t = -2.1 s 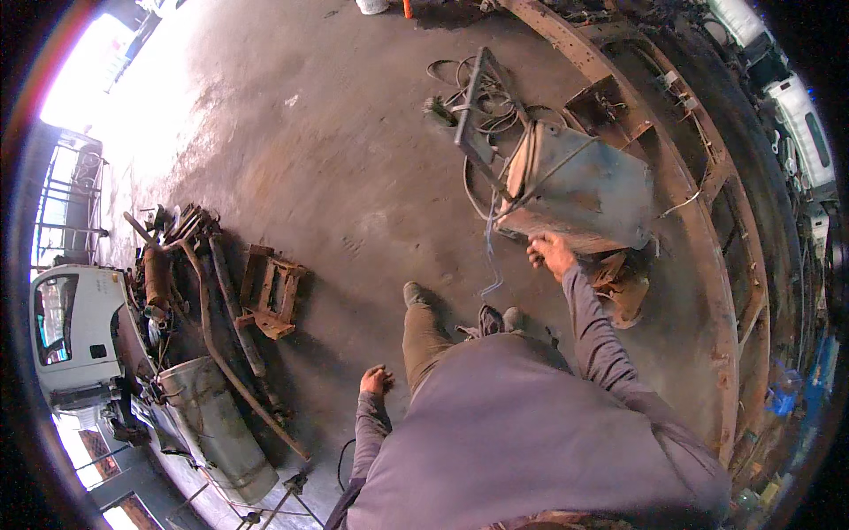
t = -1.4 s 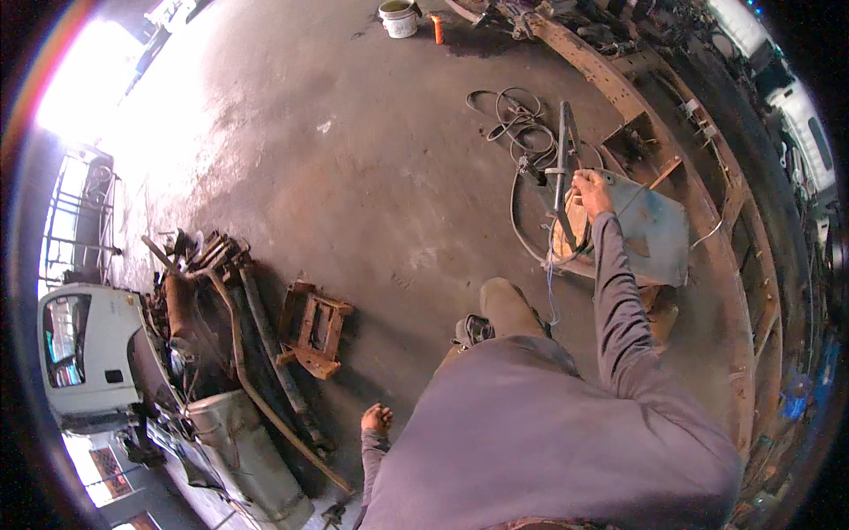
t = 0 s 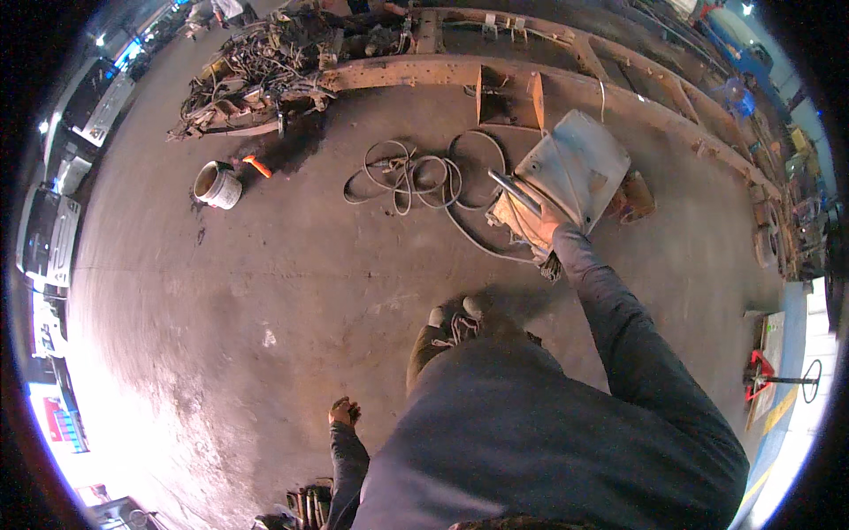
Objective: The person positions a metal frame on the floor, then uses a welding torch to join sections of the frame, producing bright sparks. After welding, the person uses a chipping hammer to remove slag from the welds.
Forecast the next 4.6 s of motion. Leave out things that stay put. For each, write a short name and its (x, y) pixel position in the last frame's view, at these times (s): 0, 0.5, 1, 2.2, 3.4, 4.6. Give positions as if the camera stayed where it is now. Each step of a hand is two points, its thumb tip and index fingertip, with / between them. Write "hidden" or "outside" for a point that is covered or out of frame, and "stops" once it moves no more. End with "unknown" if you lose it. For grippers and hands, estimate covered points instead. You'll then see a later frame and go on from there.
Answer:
blue-grey welding machine with handle: (566, 178) (544, 192) (541, 197) (559, 197) stops
long black welding cable: (418, 178) (418, 178) (418, 178) (418, 178) (418, 178) (437, 183)
left hand: (344, 399)/(345, 394) (339, 369)/(343, 367) (347, 414)/(350, 411) (444, 248)/(450, 246) (365, 411)/(364, 404) (480, 288)/(486, 291)
right hand: (536, 224)/(541, 210) (533, 276)/(535, 257) (515, 283)/(518, 263) (545, 342)/(546, 341) (519, 310)/(521, 311) (532, 334)/(523, 327)

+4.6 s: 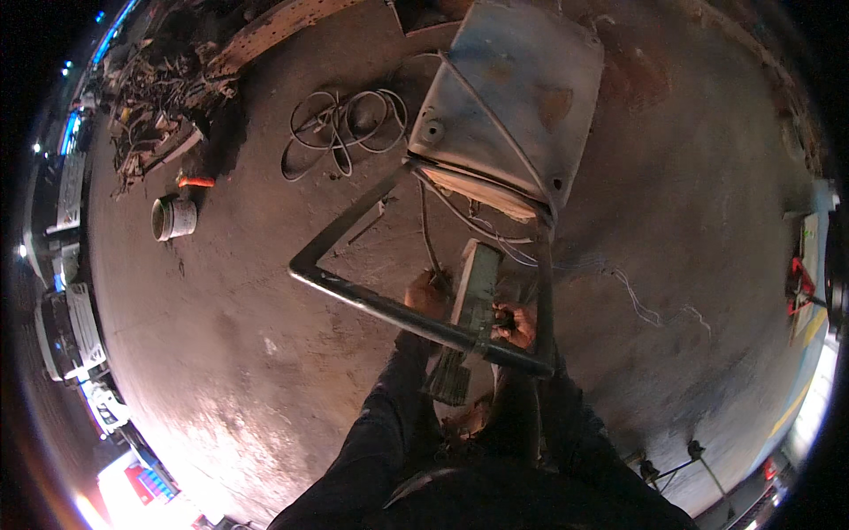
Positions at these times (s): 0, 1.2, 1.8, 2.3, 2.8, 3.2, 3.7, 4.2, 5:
blue-grey welding machine with handle: (507, 113) (479, 116) (466, 157) (454, 215) (428, 263) (438, 233) (471, 234) (503, 218) (480, 241)
long black welding cable: (356, 130) (313, 162) (287, 181) (287, 180) (300, 168) (305, 153) (339, 137) stops
left hand: (431, 268)/(444, 267) (273, 360)/(279, 355) (251, 402)/(257, 398) (260, 409)/(269, 403) (262, 370)/(270, 367) (307, 323)/(314, 325) (228, 332)/(232, 335) (241, 363)/(242, 360) (208, 224)/(212, 223)
right hand: (521, 310)/(507, 301) (395, 261)/(423, 215) (367, 316)/(405, 271) (367, 388)/(375, 370) (355, 434)/(363, 421) (381, 456)/(394, 445) (425, 443)/(438, 435) (450, 433)/(463, 432) (383, 438)/(393, 433)

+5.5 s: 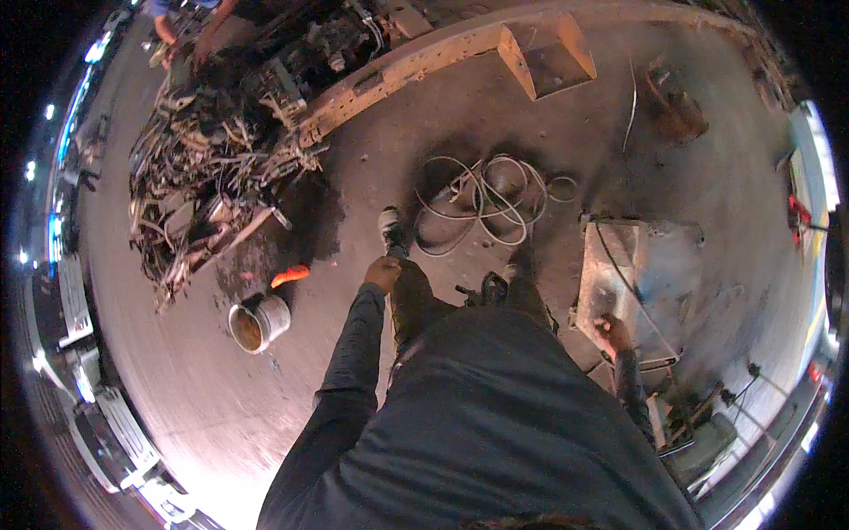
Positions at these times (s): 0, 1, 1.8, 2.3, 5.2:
long black welding cable: (486, 199) (486, 199) (480, 204) (482, 194) (507, 183)
left hand: (398, 268)/(396, 260) (373, 245)/(372, 243) (366, 232)/(367, 231) (367, 236)/(368, 233) (396, 108)/(394, 105)
right hand: (600, 322)/(597, 320) (436, 210)/(439, 214) (427, 229)/(434, 218) (460, 218)/(461, 218) unknown

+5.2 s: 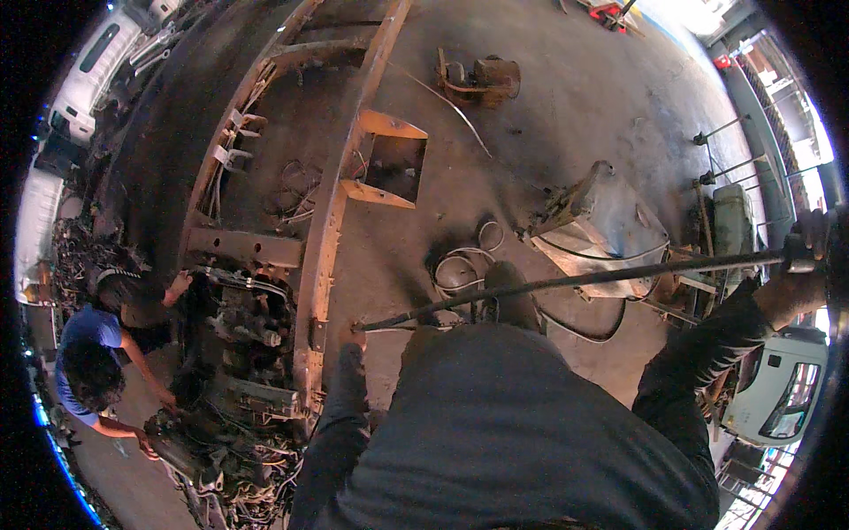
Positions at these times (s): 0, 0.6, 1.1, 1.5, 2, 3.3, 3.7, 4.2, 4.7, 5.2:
welding electrode holder with rod: hidden (698, 88) (636, 21) outside outside (428, 134) (429, 142) (413, 128) (332, 93) (326, 102)
long black welding cable: (484, 291) (479, 217) (491, 140) (503, 101) (478, 94) (459, 212) (448, 210) (460, 197) (477, 232) (491, 264)
left hand: (362, 322)/(358, 321) (355, 307)/(350, 312) (375, 280)/(364, 292) (428, 248)/(427, 250) (434, 218)/(440, 223) (459, 158)/(453, 165) (415, 166)/(413, 169) (399, 160)/(397, 163) (415, 137)/(411, 142) (436, 164)/(430, 172)

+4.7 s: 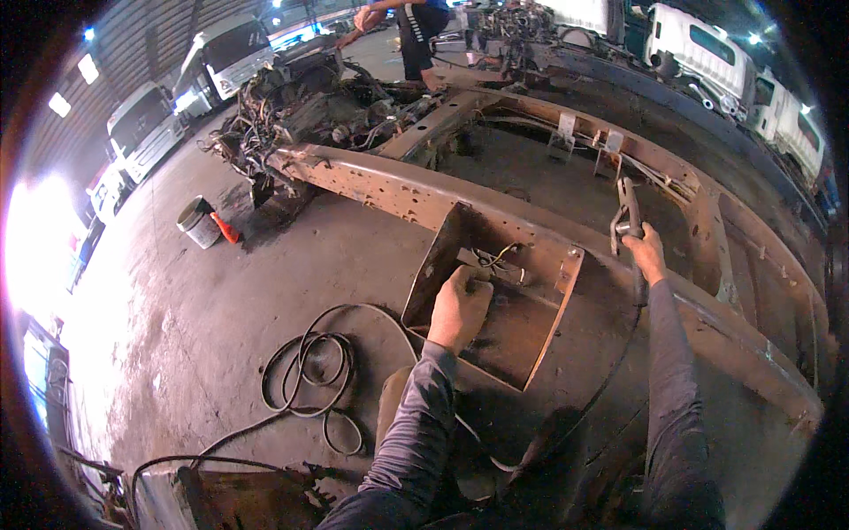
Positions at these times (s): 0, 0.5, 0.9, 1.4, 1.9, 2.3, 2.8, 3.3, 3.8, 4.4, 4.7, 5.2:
welding electrode holder with rod: (629, 223) (625, 241) (622, 229) (642, 236) (644, 240) (646, 239) (647, 238) (646, 230) (650, 234) (666, 248) (652, 289) (476, 379)
long black welding cable: (316, 371) (288, 382) (288, 369) (307, 375) (306, 376) (308, 377) (308, 379) (309, 378) (313, 378) (310, 376) (304, 378) (294, 378)
left hand: (482, 287)/(478, 282) (404, 306)/(397, 295) (406, 330)/(402, 341) (419, 325)/(401, 328) (411, 330)/(405, 328) (411, 328)/(407, 326) (413, 328)/(408, 329) (434, 335)/(430, 331) (434, 334)/(427, 328) (437, 333)/(434, 334) (437, 334)/(436, 335) (437, 336)/(422, 333)
right hand: (622, 236)/(631, 228) (622, 243)/(631, 240) (615, 233)/(626, 225) (645, 239)/(654, 235) (644, 242)/(651, 236) (648, 240)/(654, 235) (648, 240)/(655, 235) (649, 236)/(652, 231) (650, 236)/(651, 234) (658, 241)/(667, 227) (649, 315)/(649, 275) (485, 408)/(492, 380)

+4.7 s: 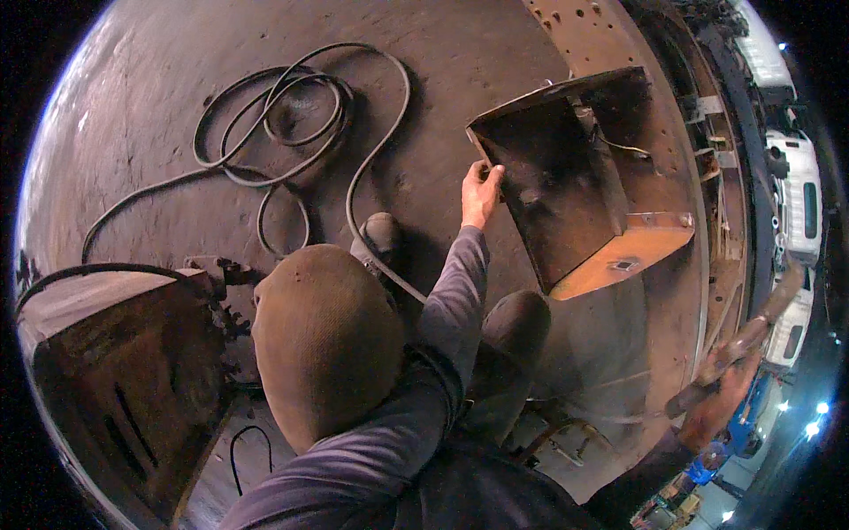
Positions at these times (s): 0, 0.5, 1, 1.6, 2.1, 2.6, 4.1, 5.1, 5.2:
welding electrode holder with rod: (738, 344) (572, 284) (492, 222) (491, 220) (498, 215) (507, 207) (542, 203) (497, 216) (501, 220)
left hand: (498, 163)/(488, 160) (499, 167)/(474, 147) (498, 167)/(495, 171) stops
right hand: (724, 361)/(740, 330) (577, 338)/(582, 295) (529, 271)/(531, 228) (526, 258)/(525, 218) (527, 250)/(527, 213) (538, 246)/(539, 209) (562, 234)/(554, 217) (528, 253)/(530, 217) (529, 253)/(532, 215)

